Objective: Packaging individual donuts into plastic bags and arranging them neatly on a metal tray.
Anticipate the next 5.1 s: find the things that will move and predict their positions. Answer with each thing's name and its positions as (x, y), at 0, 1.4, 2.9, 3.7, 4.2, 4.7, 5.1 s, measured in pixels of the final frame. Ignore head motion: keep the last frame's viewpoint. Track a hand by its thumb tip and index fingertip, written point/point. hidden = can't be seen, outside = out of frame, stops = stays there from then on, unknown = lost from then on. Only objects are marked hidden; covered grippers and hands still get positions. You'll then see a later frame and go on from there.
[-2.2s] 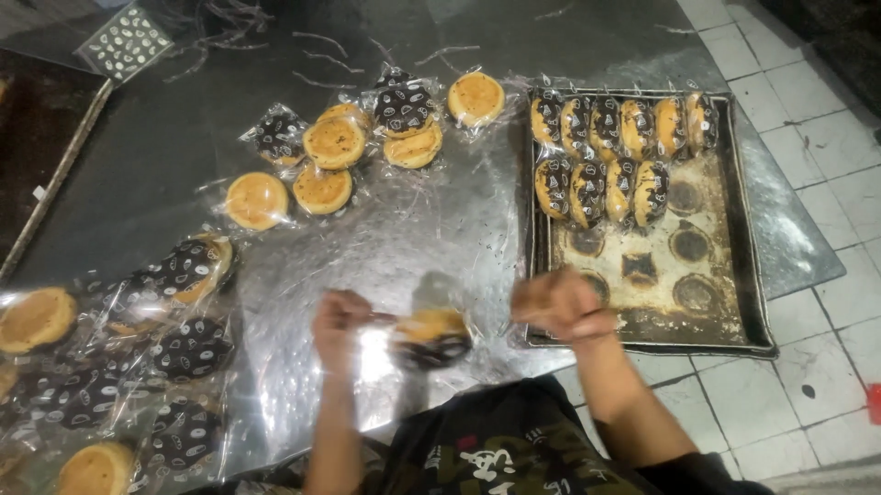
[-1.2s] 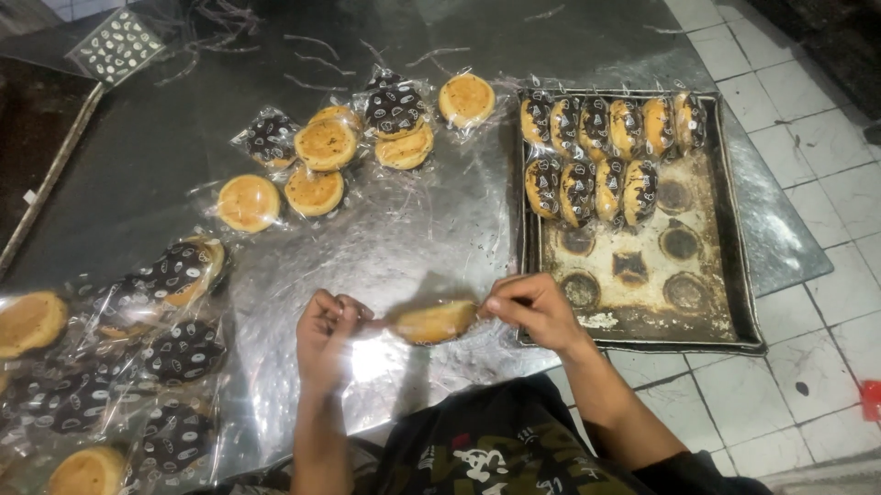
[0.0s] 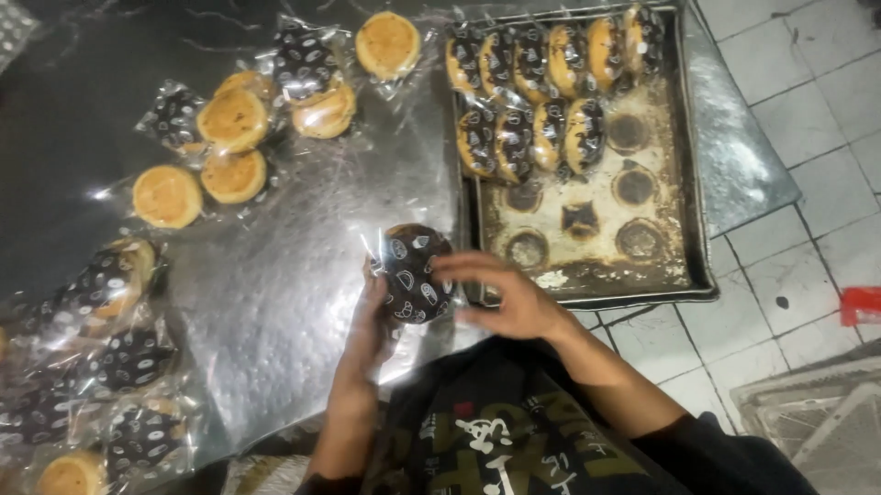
bagged donut: (414, 272) (618, 133) stops
bagged donut: (233, 175) (233, 175) (389, 287) (359, 337) (372, 366) (277, 308) (323, 323)
left hand: (392, 270)/(396, 251) (291, 189)/(297, 192) (282, 312)/(276, 303) (329, 307)/(327, 306) (369, 347)/(359, 340) (253, 313)/(245, 316) (244, 299)/(248, 303)
right hand: (449, 313)/(436, 271) (748, 207)/(762, 184) (401, 291)/(413, 263) (348, 295)/(340, 309) (380, 349)/(384, 338) (385, 319)/(372, 259) (351, 317)/(359, 308)

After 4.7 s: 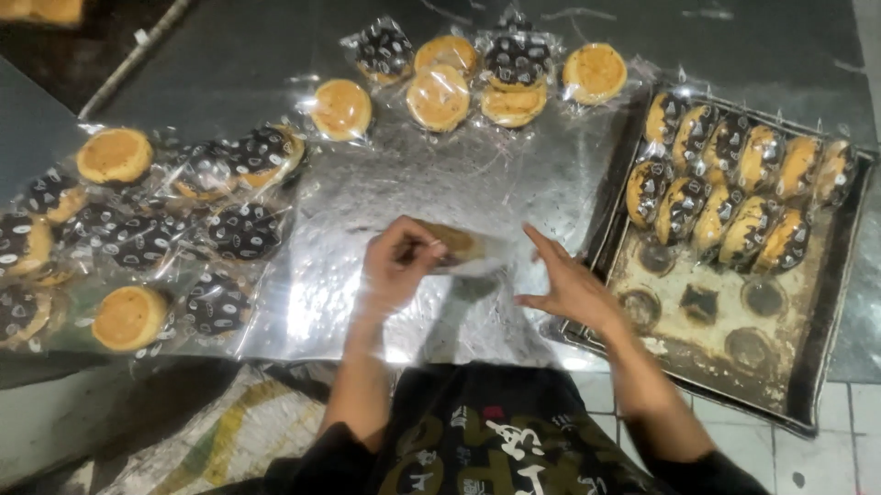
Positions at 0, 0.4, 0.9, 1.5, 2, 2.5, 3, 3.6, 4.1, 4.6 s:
bagged donut: (447, 247) (473, 281) (494, 248) (597, 308) (853, 287) (807, 254) (819, 252) stops
bagged donut: (340, 109) (340, 109) (340, 109) (340, 109) (340, 109) (340, 109) (340, 109) (340, 109) (337, 106) (382, 209)
bagged donut: (518, 60) (518, 60) (518, 60) (518, 60) (518, 60) (518, 60) (518, 60) (518, 60) (506, 69) (482, 253)
bagged donut: (593, 73) (593, 73) (593, 73) (593, 73) (593, 73) (593, 73) (593, 73) (593, 73) (593, 73) (585, 92)
bagged donut: (513, 30) hidden hidden hidden hidden hidden hidden hidden (492, 25) (453, 181)
left hand: (446, 241)/(435, 240) (430, 226)/(427, 231) (421, 236)/(411, 243) (537, 270)/(540, 259) (666, 311)/(664, 310) (691, 323)/(682, 314) (620, 315)/(617, 307) (449, 282)/(449, 285) (357, 118)/(333, 88) (394, 207)/(388, 205)
right hand: (521, 305)/(530, 247) (513, 287)/(518, 283) (566, 267)/(558, 274) (620, 356)/(604, 303) (805, 308)/(848, 296) (783, 303)/(828, 259) (711, 261)/(711, 241) (513, 163)/(510, 114) (466, 44)/(494, 15) (551, 74)/(588, 43)

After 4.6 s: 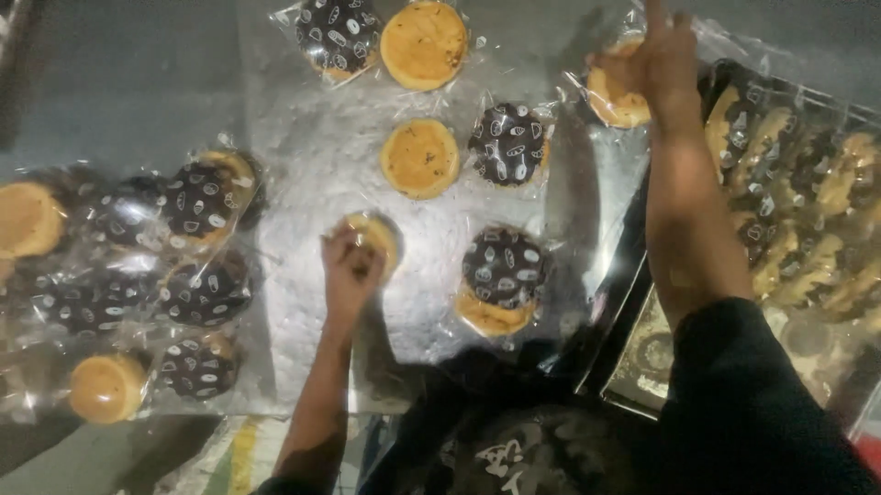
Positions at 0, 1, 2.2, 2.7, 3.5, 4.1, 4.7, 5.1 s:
bagged donut: (366, 247) (357, 310) (708, 450) (749, 458) outside (756, 465) outside (833, 471)
bagged donut: (622, 85) (536, 255) stops
left hand: (380, 251)/(371, 248) (355, 338)/(333, 327) (762, 442)/(754, 426) (766, 435)/(768, 438) outside (734, 442)/(709, 438) (818, 470)/(792, 471) (779, 466)/(759, 449)
right hand: (577, 67)/(633, 11) (570, 382)/(565, 344) (729, 466)/(734, 417) (766, 465)/(766, 411) outside outside outside/(874, 468) outside/(859, 462)

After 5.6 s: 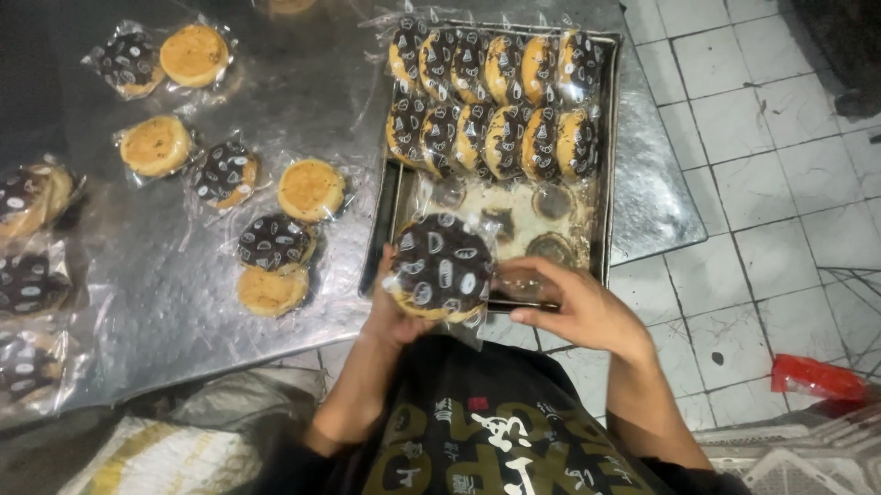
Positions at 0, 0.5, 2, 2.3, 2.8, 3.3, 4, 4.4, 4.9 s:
bagged donut: (440, 267) (428, 270) (397, 200) stops
bagged donut: (275, 243) (275, 243) (314, 191) (435, 203) (419, 195) (435, 204) stops
bagged donut: (271, 289) (271, 289) (248, 287) (285, 293) (264, 276) (395, 233) (464, 194) (466, 202) (469, 211)
bagged donut: (311, 190) (311, 190) (311, 190) (311, 190) (311, 190) (313, 184) (294, 207) (436, 201) (514, 214)
left hand: (385, 225)/(465, 236) (389, 235)/(429, 235) (234, 261)/(225, 245) (287, 302)/(273, 296) (261, 273)/(257, 258) (299, 193)/(315, 181) (263, 222)/(275, 212) (319, 217)/(355, 187) (254, 213)/(203, 171)
right hand: (515, 320)/(505, 274) (513, 323)/(516, 233) (322, 216)/(343, 194) (416, 220)/(449, 192) (391, 217)/(421, 191) (402, 250)/(424, 243) (450, 219)/(467, 178) (430, 219)/(454, 172) (505, 259)/(519, 203)

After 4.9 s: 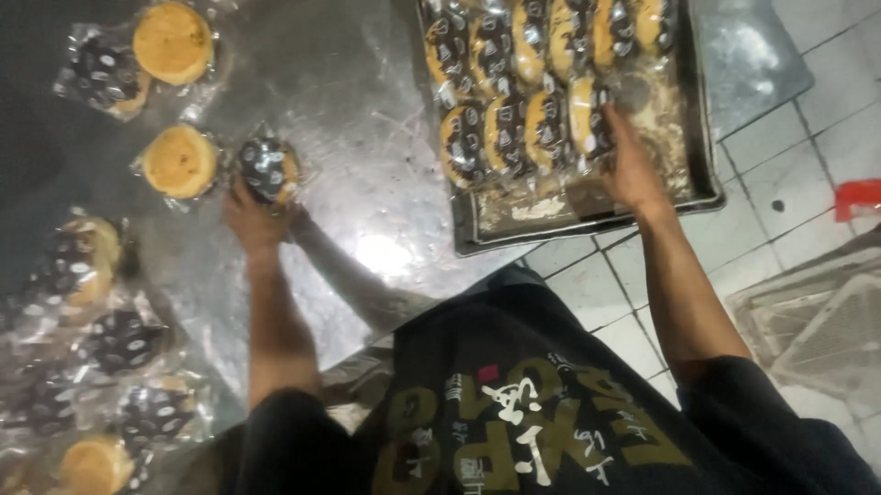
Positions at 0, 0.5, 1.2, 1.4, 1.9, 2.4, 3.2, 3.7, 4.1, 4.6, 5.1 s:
bagged donut: (268, 170) (303, 202) (586, 160) (707, 156) (624, 107) stops
bagged donut: (179, 161) (179, 161) (176, 158) (185, 160) (322, 221) (434, 237) (484, 209) (472, 224) (471, 198) stops
left hand: (296, 200)/(232, 172) (282, 225)/(307, 210) (225, 190)/(154, 157) (227, 178)/(168, 166) (303, 248)/(302, 243) (423, 255)/(406, 222) (519, 208)/(466, 181) (493, 216)/(455, 196) (491, 210)/(449, 167) (435, 210)/(435, 188) (411, 223)/(415, 223)
right hand: (595, 170)/(601, 102) (415, 221)/(409, 190) (576, 189)/(594, 164) (680, 178)/(736, 154) (587, 130)/(632, 97) (586, 25)/outside (647, 74)/(671, 38) (519, 278)/(495, 209) (506, 234)/(483, 179) (578, 113)/(628, 28) (577, 72)/(576, 15)

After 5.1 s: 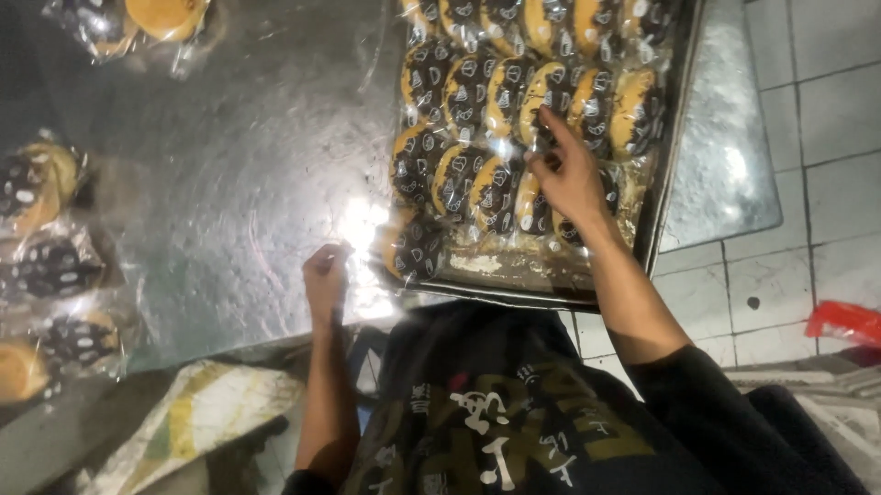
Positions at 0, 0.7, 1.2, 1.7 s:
left hand: (347, 246)/(351, 247) (379, 256)/(382, 247) (325, 262)/(329, 254) (296, 276)/(300, 268)
right hand: (529, 161)/(541, 106) (451, 229)/(435, 190) (495, 229)/(506, 192) (538, 234)/(565, 212)

